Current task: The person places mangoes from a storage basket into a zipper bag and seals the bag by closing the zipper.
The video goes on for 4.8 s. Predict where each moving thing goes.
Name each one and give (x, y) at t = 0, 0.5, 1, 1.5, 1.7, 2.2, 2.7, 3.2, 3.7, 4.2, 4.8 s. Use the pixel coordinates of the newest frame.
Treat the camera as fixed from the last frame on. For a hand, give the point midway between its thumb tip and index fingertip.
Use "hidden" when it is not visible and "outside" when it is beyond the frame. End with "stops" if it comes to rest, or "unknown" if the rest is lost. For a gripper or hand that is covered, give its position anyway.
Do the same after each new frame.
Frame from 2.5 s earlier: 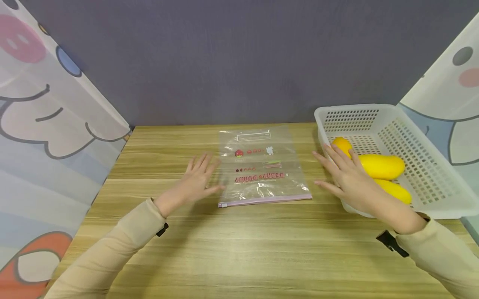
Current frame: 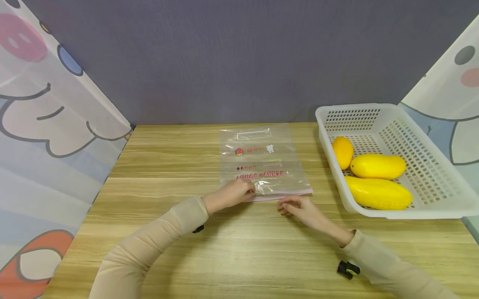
left hand: (254, 198) (253, 191) (253, 188) (253, 184) (252, 180) (251, 171) (247, 166) (243, 163) (245, 165) stops
right hand: (282, 208) (280, 206) (277, 195) (279, 193) (280, 193) (281, 194) (283, 195) (284, 195) (282, 195) (282, 203) (295, 202)

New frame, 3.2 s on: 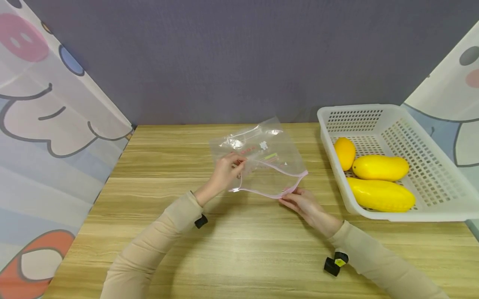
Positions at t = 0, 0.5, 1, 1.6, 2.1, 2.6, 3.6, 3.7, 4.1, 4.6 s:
right hand: (285, 196) (283, 196) (283, 204) (296, 203) (317, 180) (338, 160) (369, 156) (370, 157) (369, 163) (369, 167)

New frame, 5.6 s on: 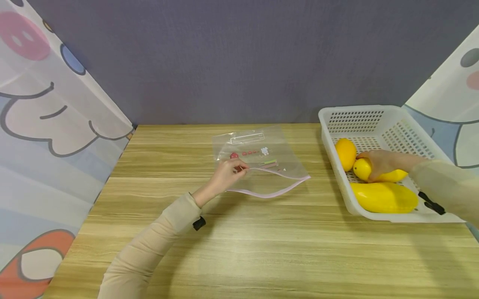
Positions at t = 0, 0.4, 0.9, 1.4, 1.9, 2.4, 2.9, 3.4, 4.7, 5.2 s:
medium yellow mango: (379, 171) (378, 171) (378, 169) (380, 164) (378, 149) (371, 137) (359, 133) (340, 144) (286, 197) (274, 208)
right hand: (368, 172) (370, 172) (372, 169) (375, 161) (375, 145) (372, 136) (361, 134) (337, 145) (288, 213) (275, 226)

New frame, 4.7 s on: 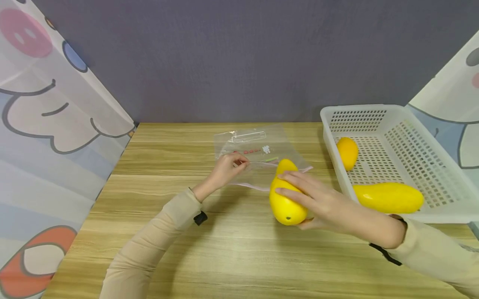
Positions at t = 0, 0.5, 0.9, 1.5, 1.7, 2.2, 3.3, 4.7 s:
medium yellow mango: (288, 195) (275, 206) (271, 202) (266, 201) (266, 200) (265, 199) (263, 188) (260, 178)
left hand: (248, 165) (248, 165) (249, 167) (250, 171) (251, 172) (252, 172) (255, 174) (255, 176)
right hand: (289, 212) (276, 225) (269, 218) (264, 217) (263, 216) (261, 213) (263, 196) (266, 194)

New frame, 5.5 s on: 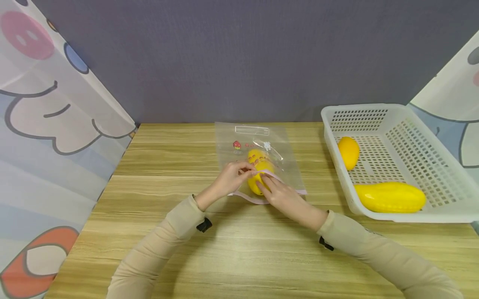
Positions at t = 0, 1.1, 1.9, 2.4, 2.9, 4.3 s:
right hand: (263, 187) (262, 199) (301, 194) (331, 182) (356, 177) (376, 193)

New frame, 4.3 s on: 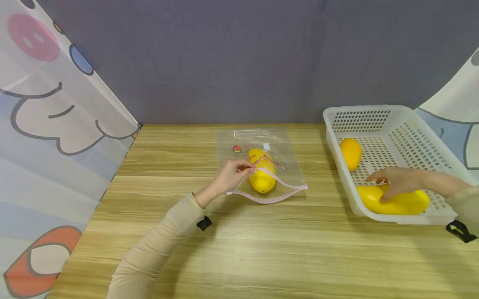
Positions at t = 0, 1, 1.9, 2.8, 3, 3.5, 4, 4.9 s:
large yellow mango: (392, 200) (392, 200) (390, 197) (380, 183) (380, 177) (375, 170) (370, 168) (332, 178)
left hand: (255, 171) (252, 164) (252, 161) stops
right hand: (378, 194) (376, 201) (376, 196) (377, 184) (380, 180) (379, 176) (375, 176) (334, 184)

